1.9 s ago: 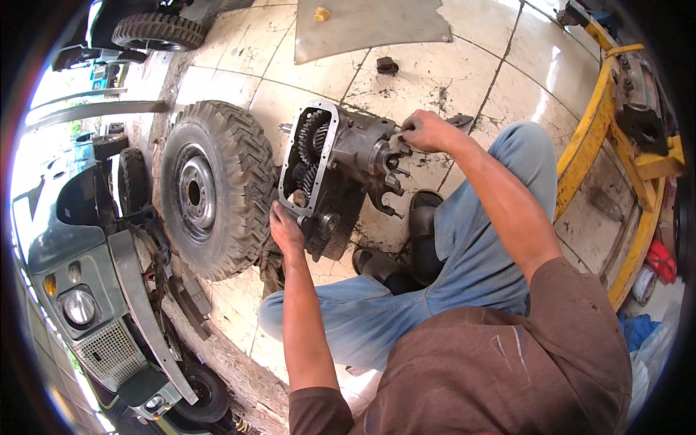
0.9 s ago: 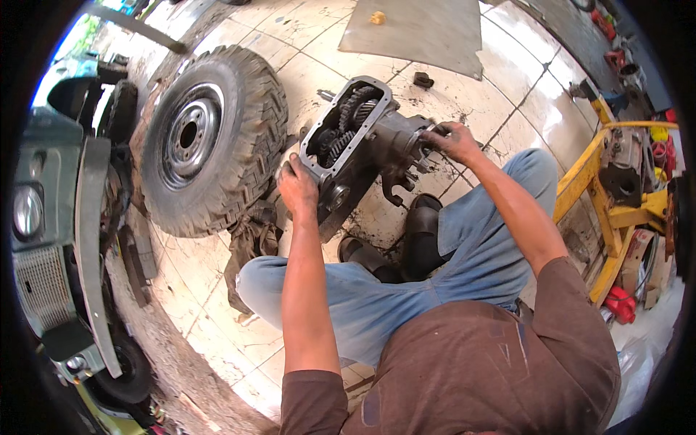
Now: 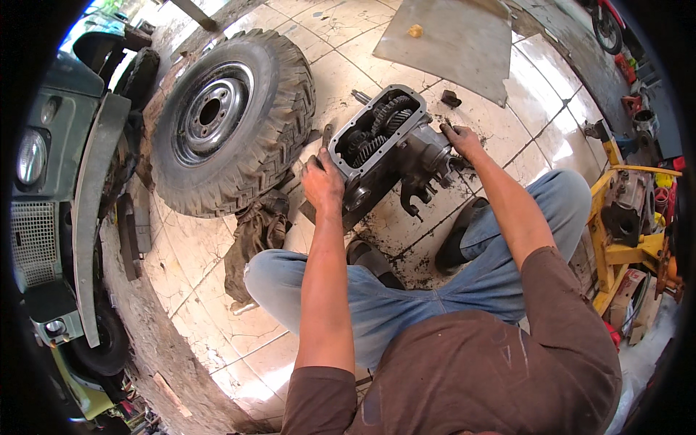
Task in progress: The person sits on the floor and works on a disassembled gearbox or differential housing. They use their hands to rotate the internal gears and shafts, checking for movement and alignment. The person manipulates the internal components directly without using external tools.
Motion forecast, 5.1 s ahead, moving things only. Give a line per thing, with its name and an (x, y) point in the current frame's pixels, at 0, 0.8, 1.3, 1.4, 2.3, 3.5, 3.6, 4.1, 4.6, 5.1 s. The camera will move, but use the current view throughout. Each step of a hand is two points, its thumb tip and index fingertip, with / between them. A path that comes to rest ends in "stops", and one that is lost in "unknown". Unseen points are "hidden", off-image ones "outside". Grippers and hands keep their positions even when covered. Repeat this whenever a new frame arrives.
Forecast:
open metal gearbox housing with gears: (391, 147) (398, 153) (394, 160) (395, 159) (381, 164) (395, 159) stops
left hand: (323, 149)/(316, 158) (328, 138)/(318, 144) (332, 132)/(319, 135) (329, 133)/(316, 136) (309, 141)/(294, 153) (336, 133)/(316, 132) stops
right hand: (443, 126)/(450, 136) (453, 149)/(457, 158) (459, 171)/(462, 177) (457, 170)/(460, 174) (454, 177)/(448, 173) (397, 202)/(397, 191) (399, 204)/(398, 193) stops

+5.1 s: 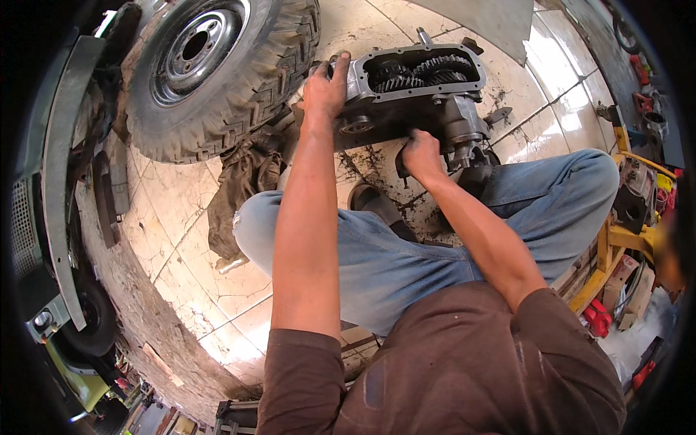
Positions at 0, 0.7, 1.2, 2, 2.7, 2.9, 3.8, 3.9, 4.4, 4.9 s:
open metal gearbox housing with gears: (418, 96) (415, 94) (406, 95) (396, 92) (400, 89) (408, 82) stops
thin metal scraper tool: hidden hidden (486, 114) (481, 78) (472, 39) (435, 105) (422, 125) hidden hidden hidden
left hand: (346, 55)/(323, 64) (343, 56)/(321, 63) (339, 61)/(317, 67) (332, 80)/(302, 93) (333, 88)/(310, 101) (335, 85)/(313, 99) (334, 92)/(313, 106) stops
right hand: (410, 142)/(409, 139) (472, 116)/(477, 108) (472, 113)/(477, 126) (462, 77)/(469, 89) (477, 56)/(476, 55) (447, 113)/(449, 100) (431, 131)/(424, 126) stops

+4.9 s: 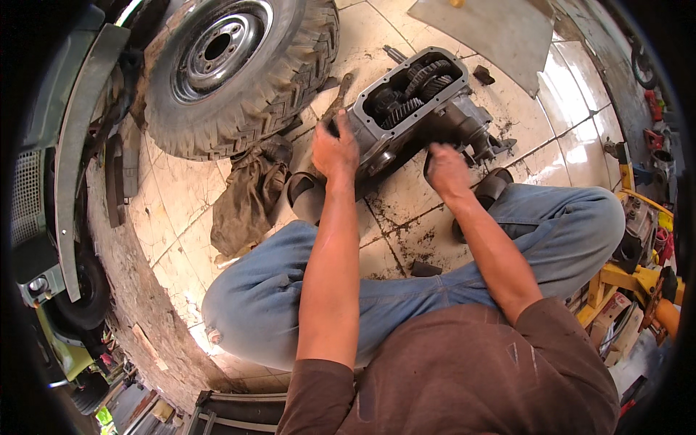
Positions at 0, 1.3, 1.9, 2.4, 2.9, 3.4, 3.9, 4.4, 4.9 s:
right hand: (436, 155)/(431, 149) (431, 151)/(429, 141) (428, 151)/(427, 145) (424, 151)/(425, 143) (415, 156)/(418, 143) (413, 157)/(415, 142) (413, 153)/(416, 138) (417, 150)/(422, 133) (421, 150)/(427, 131)

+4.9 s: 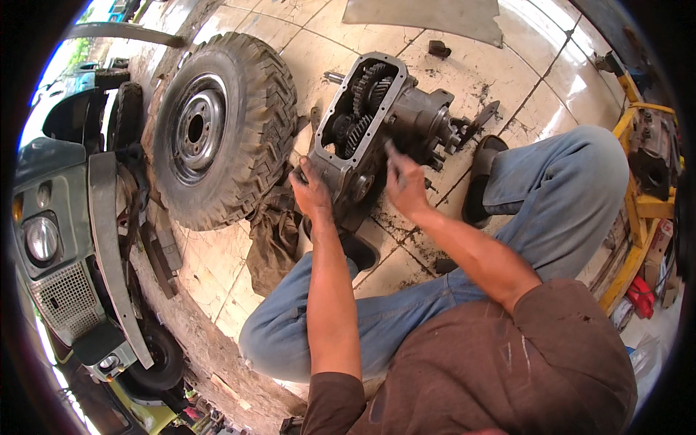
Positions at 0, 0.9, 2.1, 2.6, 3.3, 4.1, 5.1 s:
thin metal scraper tool: hidden hidden (358, 197) (355, 199) (356, 198) (370, 178) (358, 203)
right hand: (392, 160)/(391, 140) (383, 175)/(378, 161) (372, 203)/(367, 195) (369, 206)/(363, 200) (367, 207)/(360, 197) (379, 190)/(374, 181) (369, 210)/(361, 205)

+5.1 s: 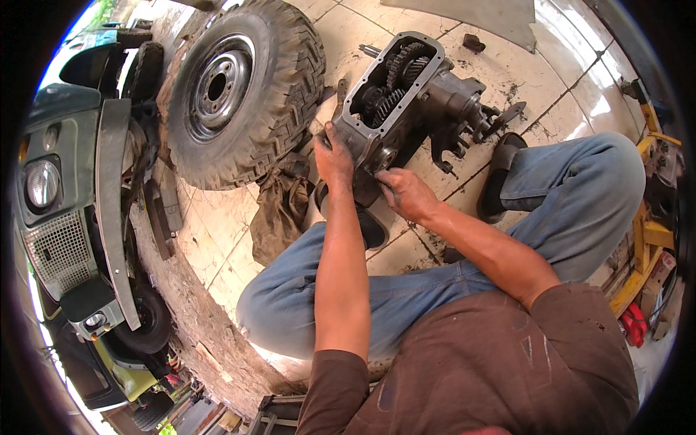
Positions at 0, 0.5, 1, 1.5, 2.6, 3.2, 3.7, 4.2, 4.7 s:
thin metal scraper tool: (377, 176) (388, 155) (390, 164) hidden (378, 176) (388, 156) (398, 154) (407, 152) (416, 150)
right hand: (387, 185)/(380, 179) (393, 165)/(390, 159) (395, 169)/(391, 163) (393, 173)/(390, 166) (385, 173)/(383, 166) (387, 171)/(385, 162) (387, 168)/(386, 160) (384, 171)/(384, 164) (412, 156)/(415, 151)

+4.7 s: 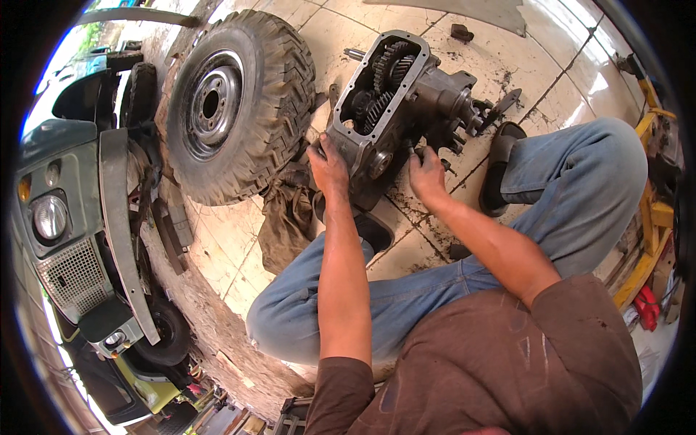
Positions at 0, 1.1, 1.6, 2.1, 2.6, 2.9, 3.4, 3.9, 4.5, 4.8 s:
open metal gearbox housing with gears: (394, 104) (388, 108) (385, 110) (381, 110) (388, 108) (390, 107) (387, 110) (382, 112) (388, 110) (388, 111)
thin metal scraper tool: (412, 150) (403, 153) (412, 141) (426, 138) (420, 148) (408, 156) (401, 160) (393, 166) stops
left hand: (323, 135)/(322, 146) (317, 135)/(306, 146) (314, 135)/(303, 150) (310, 137)/(303, 153) (310, 128)/(305, 141) (358, 98)/(339, 118) (383, 91)/(353, 118) (375, 88)/(357, 116) (387, 82)/(374, 113) (385, 85)/(374, 112)
right hand: (409, 157)/(412, 151) (408, 152)/(414, 156) (416, 144)/(421, 141) (420, 135)/(412, 136) (419, 142)/(413, 142) (414, 154)/(408, 157) (418, 162)/(404, 172) (411, 172)/(385, 183) stops

